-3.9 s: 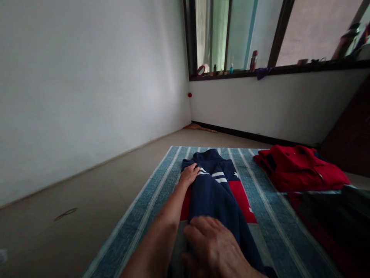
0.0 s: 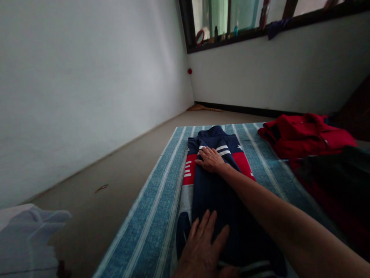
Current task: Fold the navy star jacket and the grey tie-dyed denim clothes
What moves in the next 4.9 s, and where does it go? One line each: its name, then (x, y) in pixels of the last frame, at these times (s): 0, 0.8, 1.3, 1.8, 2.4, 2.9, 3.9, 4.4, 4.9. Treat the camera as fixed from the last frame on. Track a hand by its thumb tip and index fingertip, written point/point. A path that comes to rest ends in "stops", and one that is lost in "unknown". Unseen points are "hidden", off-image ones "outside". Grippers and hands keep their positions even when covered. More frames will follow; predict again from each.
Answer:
navy star jacket: (216, 185) (222, 192) (220, 192) (222, 198) (221, 189) stops
left hand: (232, 273)/(229, 227) outside/(227, 235) outside/(229, 236) outside/(219, 229) (206, 244)/(194, 215) (186, 242)/(185, 217) (182, 241)/(192, 224) (184, 242)/(195, 226) (181, 243)/(191, 230)
right hand: (194, 160)/(198, 152) (209, 213)/(208, 190) (216, 231)/(213, 223) (247, 259)/(234, 235) (259, 248)/(250, 223) (272, 253)/(260, 228) (271, 248)/(258, 233) (270, 249)/(256, 235) (275, 251)/(259, 234)

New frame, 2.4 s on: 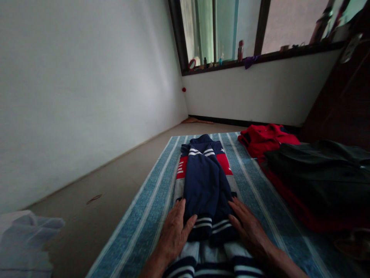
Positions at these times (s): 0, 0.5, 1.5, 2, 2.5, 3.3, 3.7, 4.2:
left hand: (192, 216)/(184, 200) (177, 213)/(177, 199) (174, 218)/(182, 207) (176, 218)/(185, 209) (173, 217)/(181, 210) (165, 227)/(182, 212) (169, 227)/(184, 211) (176, 213)/(188, 204)
right hand: (229, 217)/(226, 203) (236, 217)/(231, 204) (237, 216)/(230, 209) (237, 217)/(229, 211) (240, 217)/(231, 210) (246, 229)/(233, 210) (236, 226)/(225, 210) (234, 222)/(222, 203)

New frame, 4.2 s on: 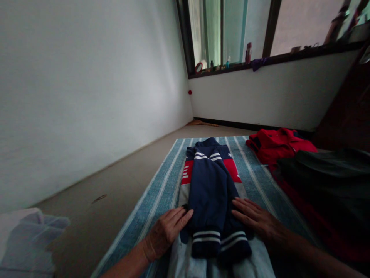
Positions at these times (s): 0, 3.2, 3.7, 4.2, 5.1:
navy star jacket: (210, 185) (209, 174) stops
left hand: (181, 222)/(194, 213) (187, 153)/(187, 158) (186, 158)/(184, 160) (187, 153)/(186, 157) (192, 152)/(189, 156)
right hand: (245, 237)/(232, 214) (225, 151)/(222, 155) (227, 151)/(227, 154) (225, 148)/(228, 154) (222, 150)/(225, 153)

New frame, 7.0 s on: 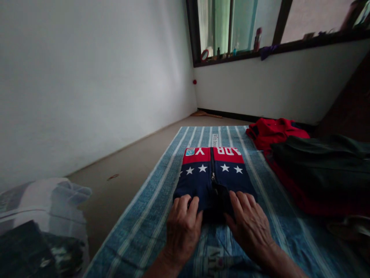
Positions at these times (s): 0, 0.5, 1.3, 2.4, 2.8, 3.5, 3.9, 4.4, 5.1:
left hand: (199, 208)/(201, 199) (187, 194)/(188, 196) (187, 192)/(189, 195) (187, 204)/(189, 199) (187, 202)/(188, 197) (193, 212)/(202, 203) (189, 194)/(191, 202) (190, 197)/(193, 206) (209, 199)/(210, 207)
right hand: (230, 210)/(226, 196) (243, 196)/(242, 183) (197, 178)/(194, 173) (206, 198)/(204, 195) (213, 215)/(215, 206) (222, 205)/(220, 210) (223, 203)/(223, 210) stops

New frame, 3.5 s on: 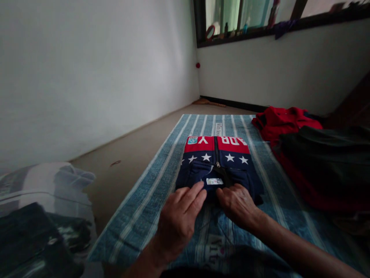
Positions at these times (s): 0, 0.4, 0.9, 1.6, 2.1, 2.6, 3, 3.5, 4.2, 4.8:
left hand: (195, 202)/(205, 194) (191, 185)/(192, 193) (192, 188)/(194, 196) (211, 190)/(212, 197) (209, 190)/(211, 199) (202, 192)/(206, 201) (218, 201)/(220, 194) (218, 188)/(220, 195) (219, 187)/(220, 195) (219, 192)/(219, 194)
right hand: (224, 196)/(222, 201) (226, 193)/(226, 200) (225, 195)/(226, 202) (225, 194)/(226, 202) (248, 205)/(253, 206) (253, 200)/(250, 197) (255, 198)/(251, 193) (255, 196)/(253, 192) (259, 184)/(263, 173) (251, 187)/(248, 172)

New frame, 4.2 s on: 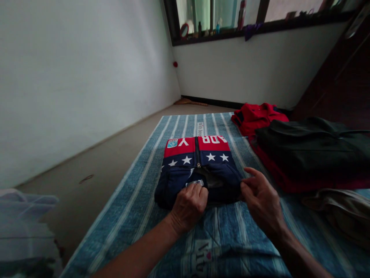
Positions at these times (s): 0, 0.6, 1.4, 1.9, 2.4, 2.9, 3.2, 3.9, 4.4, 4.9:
left hand: (201, 191)/(203, 200) (202, 197)/(202, 199) (220, 198)/(217, 195) (223, 193)/(223, 186) (226, 193)/(224, 175) (224, 182)/(221, 175) (223, 169)/(217, 165) (220, 166)/(217, 164) (220, 168)/(218, 176) (211, 196)/(212, 194)
right hand: (238, 183)/(241, 170) (232, 187)/(228, 172) (232, 182)/(232, 175) (231, 188)/(233, 179) (234, 181)/(236, 181) (228, 178)/(227, 180) (226, 179)/(224, 181) (226, 188)/(225, 190) (228, 182)/(226, 184) (230, 181)/(228, 181)

